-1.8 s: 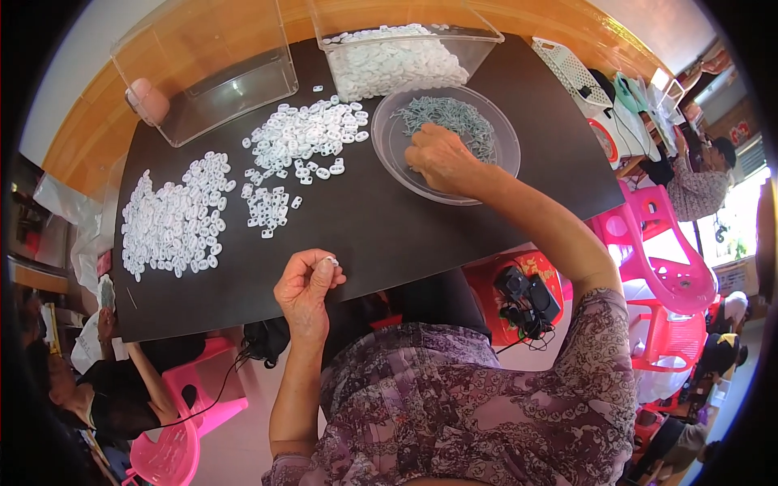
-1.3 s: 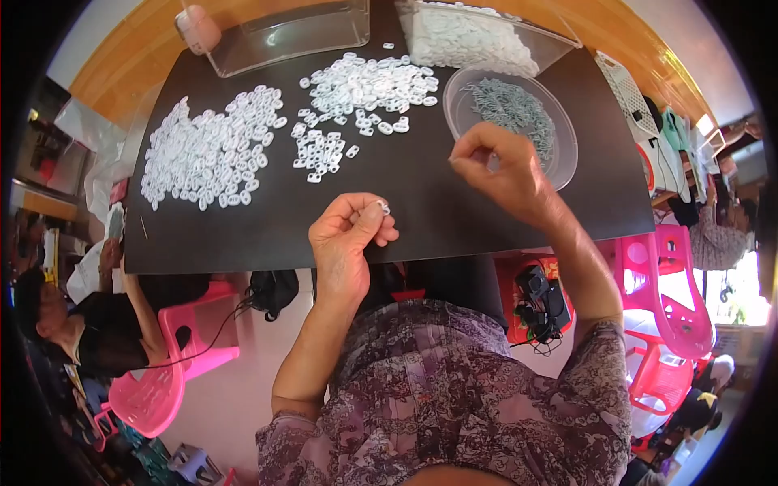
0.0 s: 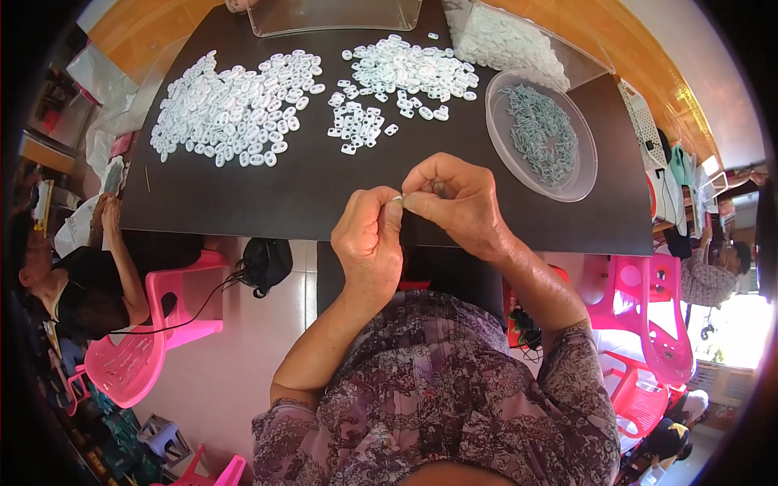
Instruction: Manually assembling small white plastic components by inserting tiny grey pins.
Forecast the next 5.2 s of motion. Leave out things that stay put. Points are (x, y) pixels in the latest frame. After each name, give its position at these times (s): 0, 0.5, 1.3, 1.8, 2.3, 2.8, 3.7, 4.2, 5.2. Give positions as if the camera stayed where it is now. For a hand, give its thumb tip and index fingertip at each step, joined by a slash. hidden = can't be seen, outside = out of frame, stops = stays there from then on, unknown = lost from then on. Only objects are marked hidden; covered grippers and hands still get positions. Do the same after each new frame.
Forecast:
small white rectangular plastic insert: (397, 197) (385, 197) (370, 180) (368, 178) (367, 175) (383, 187) (384, 191) (384, 197) (397, 206)
white oval plastic shell: hidden hidden hidden hidden hidden (395, 169) (384, 182) (383, 187) (397, 198)
left hand: (399, 201)/(396, 201) (384, 199)/(388, 194) (365, 181)/(368, 178) (365, 181)/(367, 171) (365, 177)/(368, 168) (383, 188)/(383, 178) (383, 195)/(379, 169) (377, 195)/(375, 174) (390, 209)/(386, 184)
right hand: (407, 201)/(409, 192) (400, 195)/(400, 193) (435, 112)/(440, 112) (426, 119)/(432, 114) (417, 139)/(422, 134) (405, 166)/(397, 160) (396, 178)/(390, 178) (392, 205)/(389, 183) (400, 216)/(403, 186)

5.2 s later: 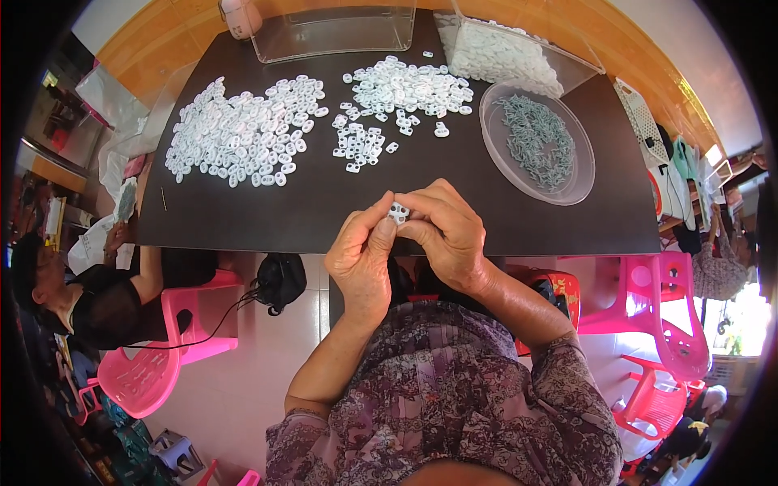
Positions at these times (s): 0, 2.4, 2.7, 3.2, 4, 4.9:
small white rectangular plastic insert: (399, 217) (404, 205) (527, 28) hidden hidden hidden
white oval plastic shell: (399, 210) (404, 204) (527, 27) hidden hidden hidden
left hand: (392, 220)/(387, 198) (390, 216)/(391, 198) (405, 167)/(409, 154) (412, 153)/(428, 148) (416, 147)/(421, 143) (409, 180)/(410, 179)
right hand: (402, 226)/(403, 198) (414, 206)/(416, 189) (528, 31)/(530, 21) (531, 44)/(530, 33) (533, 123)/(534, 116) (492, 146)/(493, 145)

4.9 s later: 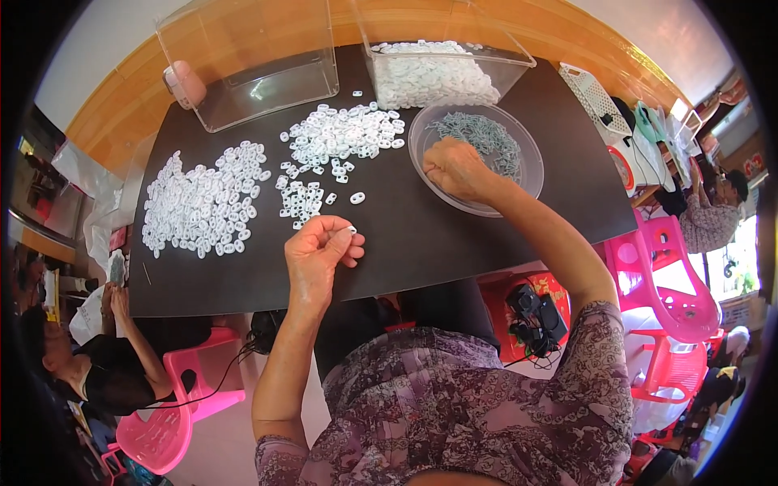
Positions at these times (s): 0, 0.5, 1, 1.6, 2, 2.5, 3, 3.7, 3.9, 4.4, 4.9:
small white rectangular plastic insert: (351, 230) (359, 237) (363, 240) (349, 256) (344, 258) (345, 262) (333, 260) (331, 258) (327, 255) (326, 256) (333, 259)
tiny grey pin: hidden hidden (378, 235) (355, 254) (350, 258) hidden hidden hidden (335, 250) (333, 252) (340, 254)
white oval plastic shell: (357, 197) (357, 197) (357, 197) (357, 197) (357, 197) (357, 197) (357, 197) (357, 197) (357, 197) (362, 210) (351, 236)
left hand: (348, 228)/(350, 226) (357, 237)/(358, 234) (360, 240)/(363, 231) (346, 254)/(351, 250) (343, 256)/(346, 254) (345, 263)/(349, 262) (332, 260)/(335, 258) (329, 257)/(334, 256) (324, 254)/(328, 251) (324, 255)/(328, 251) (331, 260)/(332, 250)
right hand: (432, 171)/(433, 170) (447, 172)/(453, 170) (386, 236)/(384, 226) (361, 254)/(357, 239) (356, 258)/(352, 245) (353, 264)/(349, 251) (347, 257)/(345, 253) (345, 252)/(348, 252) (368, 201)/(363, 190) (365, 212)/(359, 205) (357, 234)/(350, 229)

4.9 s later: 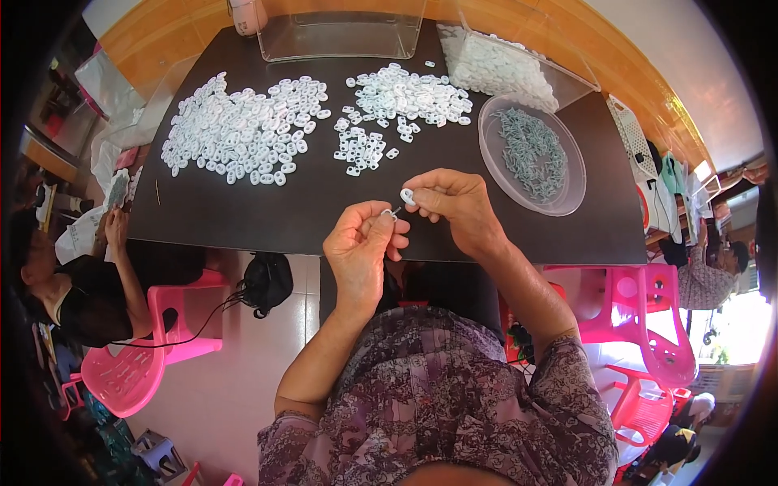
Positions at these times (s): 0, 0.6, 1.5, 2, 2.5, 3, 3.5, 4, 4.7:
small white rectangular plastic insert: (388, 214) (388, 216) (390, 217) (395, 214) (400, 217) (400, 216) (401, 218) (401, 219) (401, 228)
white oval plastic shell: (407, 196) (398, 202) (393, 210) (395, 205) (399, 210) (398, 211) (400, 209) (401, 213) (398, 220)
right hand: (418, 194)/(409, 188) (407, 200)/(400, 192) (406, 210)/(397, 203) (404, 225)/(396, 201) (406, 223)/(404, 197) (405, 222)/(403, 197) (408, 222)/(408, 197) (406, 228)/(410, 202) (399, 235)/(408, 208)

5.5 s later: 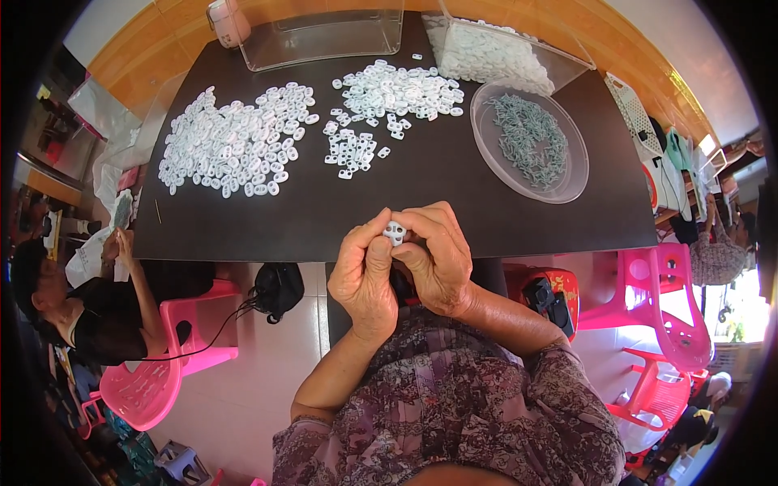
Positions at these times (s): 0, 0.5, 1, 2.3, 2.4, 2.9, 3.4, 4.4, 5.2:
small white rectangular plastic insert: (394, 238) (394, 238) (398, 236) (438, 182) (463, 150) hidden hidden hidden hidden
white oval plastic shell: (394, 230) (394, 230) (398, 231) (438, 181) (463, 149) hidden hidden hidden hidden
left hand: (384, 242)/(383, 216) (385, 243)/(381, 218) (388, 247)/(384, 221) (382, 179)/(388, 161) (376, 163)/(388, 147) (390, 156)/(388, 156) (375, 157)/(382, 151) (429, 202)/(426, 197) (423, 204)/(423, 200)
right hand: (392, 246)/(399, 214) (395, 242)/(402, 216) (396, 241)/(403, 218) (450, 181)/(450, 175) (474, 149)/(474, 142) (539, 21)/(541, 16) (518, 71)/(519, 65) (487, 150)/(490, 150) (476, 174)/(476, 168)

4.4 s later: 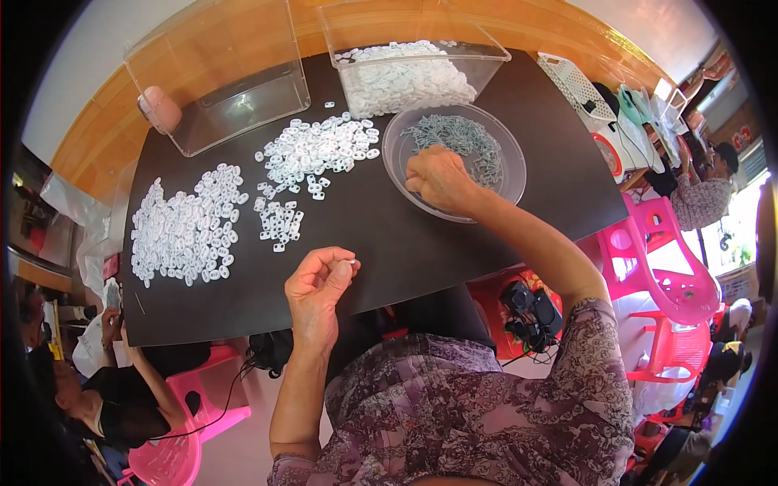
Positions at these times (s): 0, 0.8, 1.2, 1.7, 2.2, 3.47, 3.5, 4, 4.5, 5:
small white rectangular plastic insert: (351, 261) (347, 263) (340, 273) (334, 276) (334, 280) (318, 272) (319, 270) (320, 272) (308, 274) (314, 274)
tiny grey pin: hidden hidden (347, 267) (341, 273) hidden (325, 268) (326, 267) (327, 267) (314, 269) (321, 269)
white oval plastic shell: hidden hidden hidden hidden hidden hidden hidden (312, 198) (316, 225) (329, 257)
left hand: (350, 262)/(349, 256) (348, 262)/(349, 257) (340, 272)/(341, 263) (338, 279)/(334, 270) (337, 283)/(332, 277) (319, 275)/(314, 262) (319, 275)/(315, 262) (320, 275)/(316, 263) (310, 276)/(303, 258) (313, 277)/(310, 259)
right hand: (413, 181)/(417, 180) (395, 219)/(393, 213) (357, 266)/(353, 259) (347, 272)/(345, 263) (343, 278)/(342, 270) (331, 195)/(330, 190) (330, 186)/(329, 183) (315, 196)/(320, 191) (321, 225)/(311, 215) (325, 243)/(328, 257)

